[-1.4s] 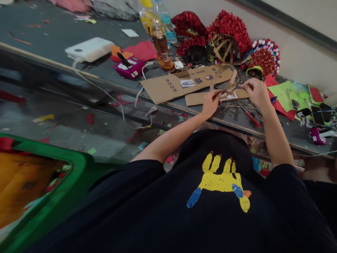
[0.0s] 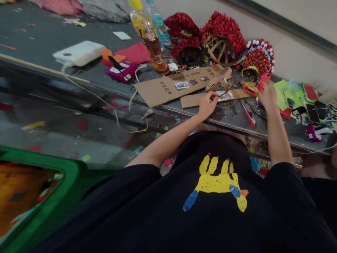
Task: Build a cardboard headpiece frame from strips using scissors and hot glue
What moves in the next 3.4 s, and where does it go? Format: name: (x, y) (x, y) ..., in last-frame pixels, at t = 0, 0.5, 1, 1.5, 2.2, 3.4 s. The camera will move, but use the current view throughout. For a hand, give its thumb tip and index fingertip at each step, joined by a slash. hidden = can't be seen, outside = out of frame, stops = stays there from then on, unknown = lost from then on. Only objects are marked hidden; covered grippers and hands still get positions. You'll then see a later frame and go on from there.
red utility knife: (249, 117) (251, 109) (253, 114) (255, 118) (255, 118) hidden
left hand: (218, 96)/(218, 98) (223, 109)/(222, 110) (222, 105)/(222, 106) (222, 104)/(222, 105) (217, 97)/(217, 99) (224, 105)/(225, 105)
right hand: (259, 89)/(260, 83) (249, 115)/(249, 108) (244, 105)/(240, 100) (236, 94)/(234, 95) (250, 82)/(243, 80) (233, 105)/(229, 106)

